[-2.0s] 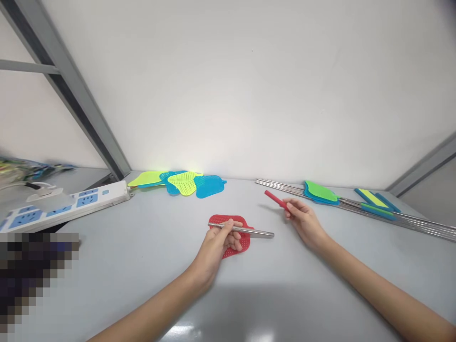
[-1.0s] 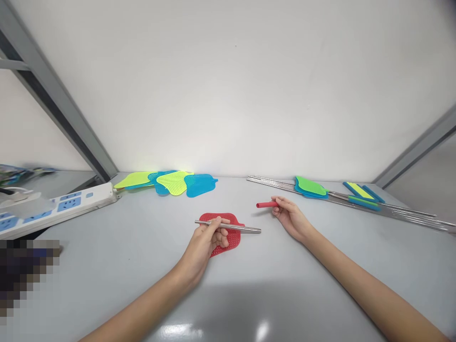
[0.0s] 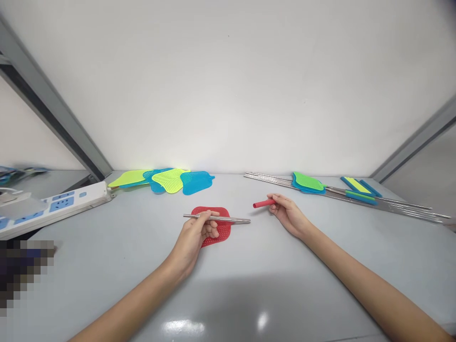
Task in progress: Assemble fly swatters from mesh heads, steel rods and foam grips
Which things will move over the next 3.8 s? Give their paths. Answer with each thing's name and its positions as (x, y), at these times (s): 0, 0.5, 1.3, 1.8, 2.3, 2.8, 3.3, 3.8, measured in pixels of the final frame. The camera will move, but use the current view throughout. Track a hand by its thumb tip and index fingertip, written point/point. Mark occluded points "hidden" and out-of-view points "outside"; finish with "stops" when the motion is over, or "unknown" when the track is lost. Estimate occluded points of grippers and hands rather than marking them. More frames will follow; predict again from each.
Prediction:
steel rod: (217, 219) (217, 218) (218, 219) (218, 219) (213, 212) (212, 211) (212, 210) (217, 212)
left hand: (210, 212)/(219, 215) (213, 211)/(221, 215) (214, 214)/(221, 215) (213, 213)/(221, 216) (205, 209)/(213, 209) (204, 209)/(211, 208) (205, 208)/(213, 207) (212, 209)/(222, 208)

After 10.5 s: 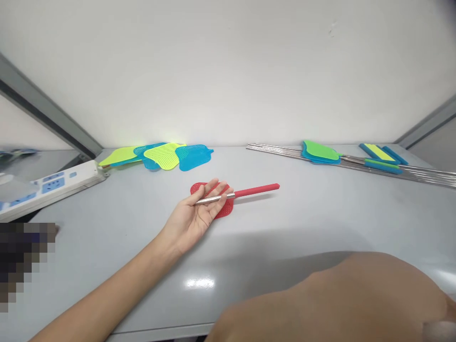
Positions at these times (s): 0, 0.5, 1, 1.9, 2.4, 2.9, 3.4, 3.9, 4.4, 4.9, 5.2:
steel rod: (228, 196) (228, 196) (226, 194) (225, 193) (226, 193) (228, 195) (216, 202) (203, 205) (198, 218) (203, 218) (208, 222)
red foam grip: (257, 190) (257, 190) (256, 188) (253, 187) (253, 188) (257, 192) (253, 203) (240, 219) (230, 239) (232, 238) (235, 239)
left hand: (205, 188)/(215, 180) (205, 189)/(214, 182) (202, 188)/(212, 180) (203, 187)/(211, 179) (203, 185)/(211, 177) (203, 184)/(214, 177) (198, 177)/(220, 178) (188, 176)/(209, 174) (180, 180)/(172, 192) (185, 180)/(182, 195) (191, 186)/(189, 200)

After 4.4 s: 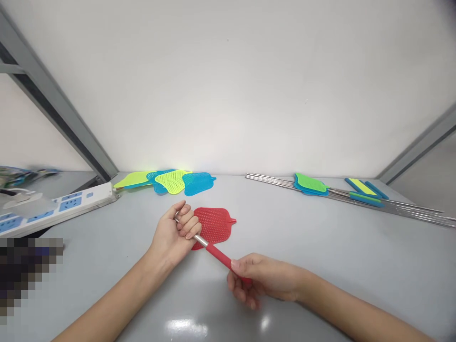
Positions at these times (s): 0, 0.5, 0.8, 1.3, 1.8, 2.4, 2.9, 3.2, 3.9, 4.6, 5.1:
steel rod: (201, 240) (205, 241) (209, 245) (212, 246) (213, 250) (214, 251) (214, 251) (215, 250) (217, 243) (221, 231) (223, 232)
red foam grip: (228, 262) (229, 261) (233, 263) (234, 264) (234, 265) (235, 266) (234, 266) (234, 266) (238, 259) (241, 252) (244, 257)
left hand: (187, 204)/(180, 215) (192, 204)/(189, 218) (196, 210)/(194, 223) (203, 213)/(197, 228) (204, 214)/(198, 232) (202, 218)/(201, 234) (205, 220)/(201, 235) (205, 219)/(199, 236) (206, 214)/(203, 225) (206, 209)/(217, 207) (210, 209)/(220, 207)
right hand: (234, 259)/(235, 292) (236, 258)/(237, 279) (236, 257)/(243, 281) (239, 252)/(246, 282) (239, 251)/(247, 281) (238, 251)/(247, 282) (236, 252)/(246, 279) (235, 252)/(244, 280) (239, 251)/(249, 273) (243, 245)/(242, 264) (243, 248)/(243, 269)

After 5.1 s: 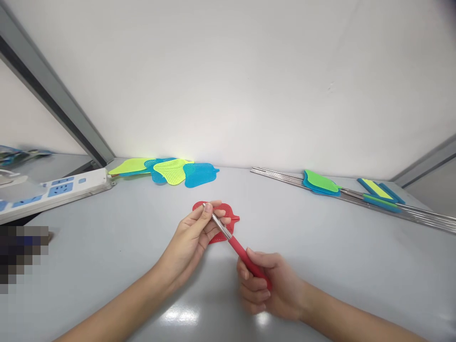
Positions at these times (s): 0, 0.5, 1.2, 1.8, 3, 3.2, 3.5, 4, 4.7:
steel rod: (227, 233) (235, 226) (234, 239) (235, 243) (234, 253) (234, 255) (234, 256) (233, 245) (237, 222)
red foam grip: (249, 262) (250, 260) (256, 251) (258, 246) (256, 256) (256, 257) (256, 258) (254, 250) (259, 233)
left hand: (213, 206)/(224, 204) (216, 207)/(218, 199) (225, 240)/(243, 237) (228, 247)/(231, 260) (222, 256)/(222, 269) (225, 255)/(223, 271) (225, 258)/(224, 273) (224, 246)/(225, 257) (224, 221)/(225, 199)
right hand: (248, 251)/(249, 277) (248, 255)/(238, 253) (251, 254)/(241, 260) (255, 244)/(246, 254) (253, 258)/(267, 274) (253, 261)/(272, 271) (252, 259)/(262, 276) (250, 251)/(239, 262) (255, 231)/(245, 232)

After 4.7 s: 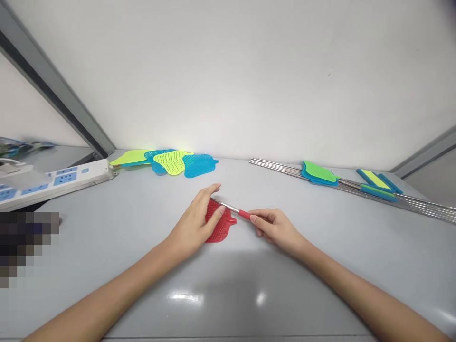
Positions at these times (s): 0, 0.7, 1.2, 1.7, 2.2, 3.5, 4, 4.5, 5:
steel rod: (234, 209) (239, 202) (253, 190) (260, 205) (259, 216) (253, 217) (252, 217) (252, 219) (250, 216)
red foam grip: (255, 219) (262, 211) (276, 197) (285, 204) (284, 210) (278, 210) (278, 212) stops
red mesh swatter head: (209, 220) (209, 220) (209, 220) (209, 220) (207, 222) (203, 221) stops
left hand: (221, 207)/(222, 187) (207, 194)/(210, 188) (221, 210)/(220, 195) unknown
right hand: (251, 217)/(242, 219) (260, 208)/(250, 208) (276, 195)/(268, 194) (284, 199)/(275, 203) (282, 205)/(273, 212) (277, 206)/(266, 203) stops

